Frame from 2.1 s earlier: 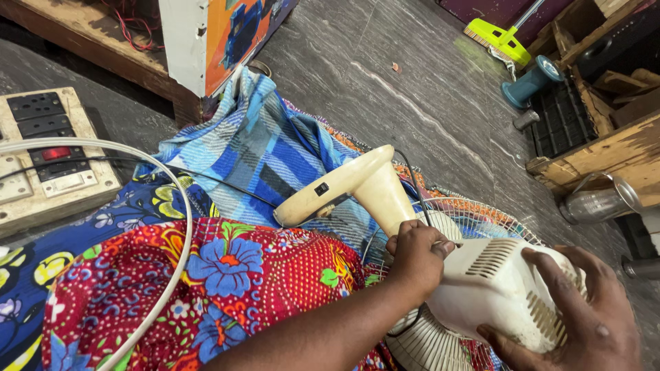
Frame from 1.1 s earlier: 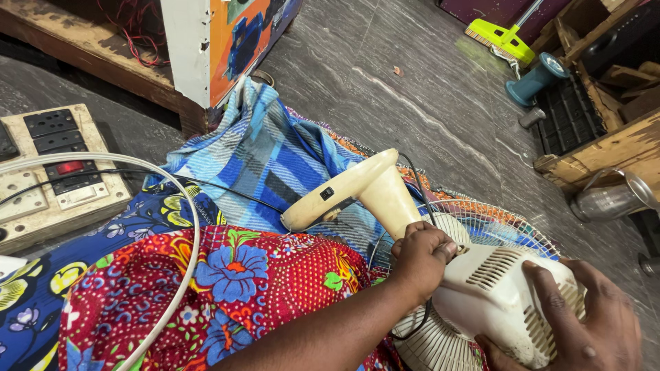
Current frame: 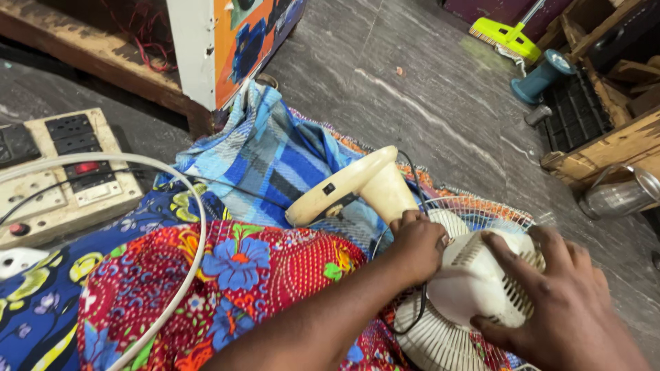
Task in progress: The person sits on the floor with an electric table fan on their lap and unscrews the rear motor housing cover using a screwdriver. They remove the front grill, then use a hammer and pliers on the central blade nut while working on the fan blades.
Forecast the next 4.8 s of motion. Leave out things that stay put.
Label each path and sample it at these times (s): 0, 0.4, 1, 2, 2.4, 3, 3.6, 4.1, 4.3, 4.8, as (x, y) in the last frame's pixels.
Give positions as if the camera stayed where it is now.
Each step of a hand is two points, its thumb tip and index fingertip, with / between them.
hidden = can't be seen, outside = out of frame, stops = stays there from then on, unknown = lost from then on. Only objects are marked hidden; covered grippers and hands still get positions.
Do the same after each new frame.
cream electric table fan: (450, 270) (449, 271) (450, 273) (446, 275) (448, 275) (446, 279) (443, 279) (446, 284) (452, 289) (445, 285)
left hand: (440, 244)/(445, 243) (440, 233)/(436, 233) (427, 239)/(425, 229) (432, 242)/(425, 240) (438, 256)/(436, 259) (433, 252)/(426, 250) (422, 250)/(423, 258) (431, 266)/(430, 275) (436, 276)/(438, 284) (424, 267)/(426, 230)
right hand: (487, 331)/(493, 241) (485, 314)/(484, 226) (487, 320)/(475, 226) (495, 322)/(486, 230) (495, 319)/(491, 234) (496, 328)/(478, 237) (489, 328)/(461, 239) (496, 335)/(468, 249) (498, 341)/(462, 249) (488, 332)/(458, 247)

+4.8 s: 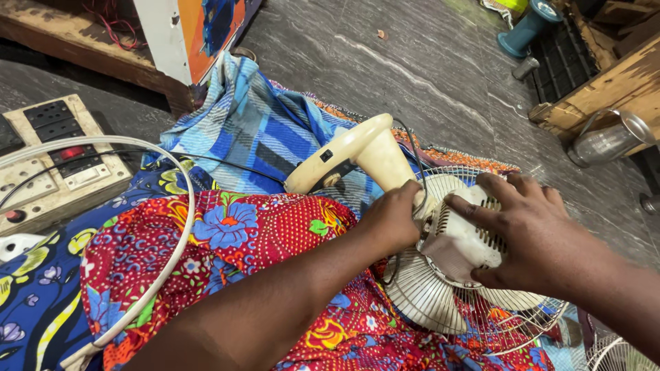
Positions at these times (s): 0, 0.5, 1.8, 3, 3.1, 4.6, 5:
cream electric table fan: (437, 239) (444, 237) (455, 238) (449, 244) (449, 244) (425, 247) (421, 245)
left hand: (416, 225)/(417, 190) (433, 255)/(471, 185) (464, 253)/(461, 175) (416, 285)/(484, 205) (413, 284)/(486, 205) (378, 288)/(463, 223) (382, 285)/(460, 218)
right hand: (478, 276)/(446, 200) (453, 279)/(450, 206) (461, 267)/(486, 175) (512, 297)/(489, 295) (511, 297)/(488, 296) (422, 293)/(449, 242) (514, 259)/(514, 268)

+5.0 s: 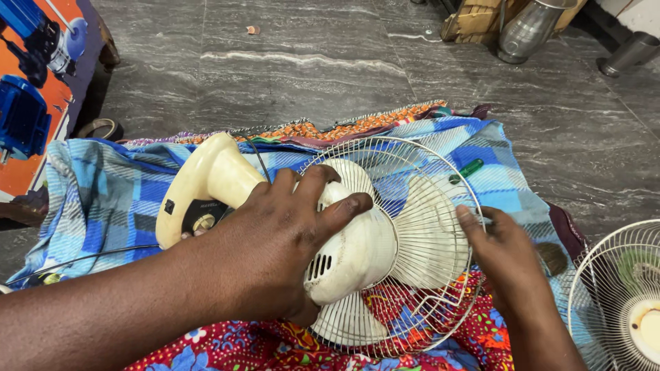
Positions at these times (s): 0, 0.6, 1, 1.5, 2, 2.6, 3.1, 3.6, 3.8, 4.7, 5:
cream electric table fan: (351, 242) (341, 234) (328, 229) (325, 218) (319, 214) (334, 232) (343, 236) (337, 233) (338, 232) (348, 234) (350, 232)
left hand: (301, 318)/(363, 201) (287, 281)/(363, 185) (254, 274)/(367, 207) (233, 171)/(337, 162) (240, 245)/(326, 169) (282, 286)/(354, 220) (295, 290)/(360, 205) (275, 280)/(346, 204) (260, 282)/(337, 198) (296, 272)/(357, 190) (305, 274)/(367, 191)
right hand: (466, 206)/(476, 212) (459, 232)/(471, 247) (431, 281)/(454, 301) (419, 305)/(429, 314) (440, 310)/(443, 314) (404, 230)/(426, 203) (414, 247)/(433, 221) (403, 241)/(428, 211) (401, 239)/(415, 202) (383, 226)/(364, 213) (400, 181)/(398, 171)

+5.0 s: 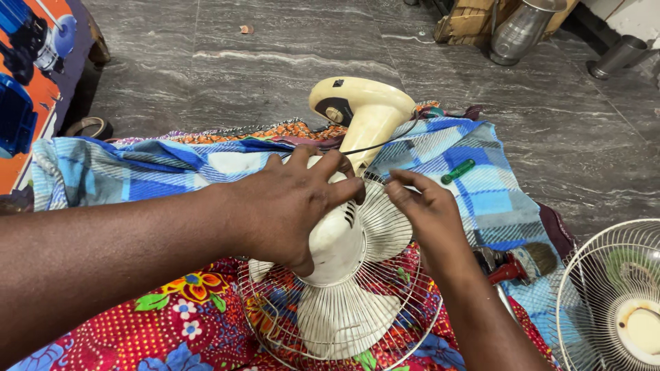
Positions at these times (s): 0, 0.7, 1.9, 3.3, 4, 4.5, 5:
red-handled screwdriver: hidden hidden hidden hidden hidden (503, 223) (406, 191)
left hand: (295, 274)/(358, 191) (341, 258)/(339, 140) (327, 254)/(354, 150) (346, 243)/(342, 149) (343, 232)/(339, 135) (337, 237)/(333, 139) (335, 241)/(331, 141)
right hand: (392, 181)/(390, 171) (328, 143)/(358, 184) outside/(480, 16) (492, 264)/(493, 252) (428, 274)/(431, 259) (519, 244)/(524, 230) (424, 172)/(431, 175)

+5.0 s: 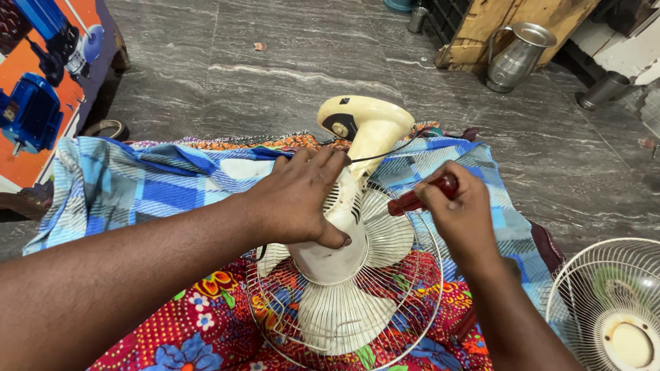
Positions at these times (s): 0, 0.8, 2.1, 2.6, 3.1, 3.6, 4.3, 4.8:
red-handled screwdriver: (406, 203) (400, 198) (399, 219) (436, 222) (417, 234) (436, 221) (418, 175) (409, 190)
left hand: (338, 247)/(338, 153) (329, 259)/(336, 161) (357, 237)/(340, 150) (358, 193)/(320, 150) (368, 205)/(323, 147) (310, 254)/(357, 161) (332, 252)/(344, 144) (369, 251)/(355, 151)
right hand: (424, 186)/(431, 189) (456, 121)/(432, 168) (449, 149)/(434, 182) (505, 160)/(476, 192) (474, 171)/(453, 202) (526, 156)/(494, 192) (376, 172)/(404, 127) (362, 202)/(371, 162)

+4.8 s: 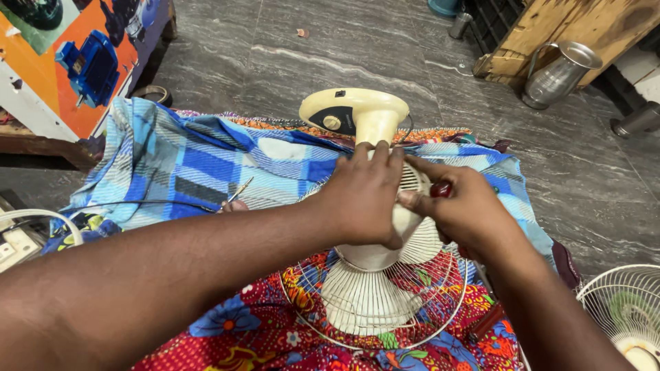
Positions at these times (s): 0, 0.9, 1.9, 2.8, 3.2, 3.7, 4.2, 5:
red-handled screwdriver: (440, 191) (417, 186) (350, 245) (371, 261) (491, 240) (460, 253) (454, 259) (442, 221)
left hand: (393, 244)/(392, 146) (365, 229)/(385, 145) (383, 196)/(406, 151) (365, 200)/(406, 157) (355, 203)/(399, 159) (369, 234)/(383, 146) (374, 242)/(385, 153) (357, 251)/(379, 157)
right hand: (395, 195)/(405, 159) (382, 205)/(396, 172) (318, 236)/(332, 251) (381, 216)/(372, 246) (606, 186)/(555, 229) (544, 199)/(504, 232) (528, 212)/(491, 237) (505, 178)/(486, 197)

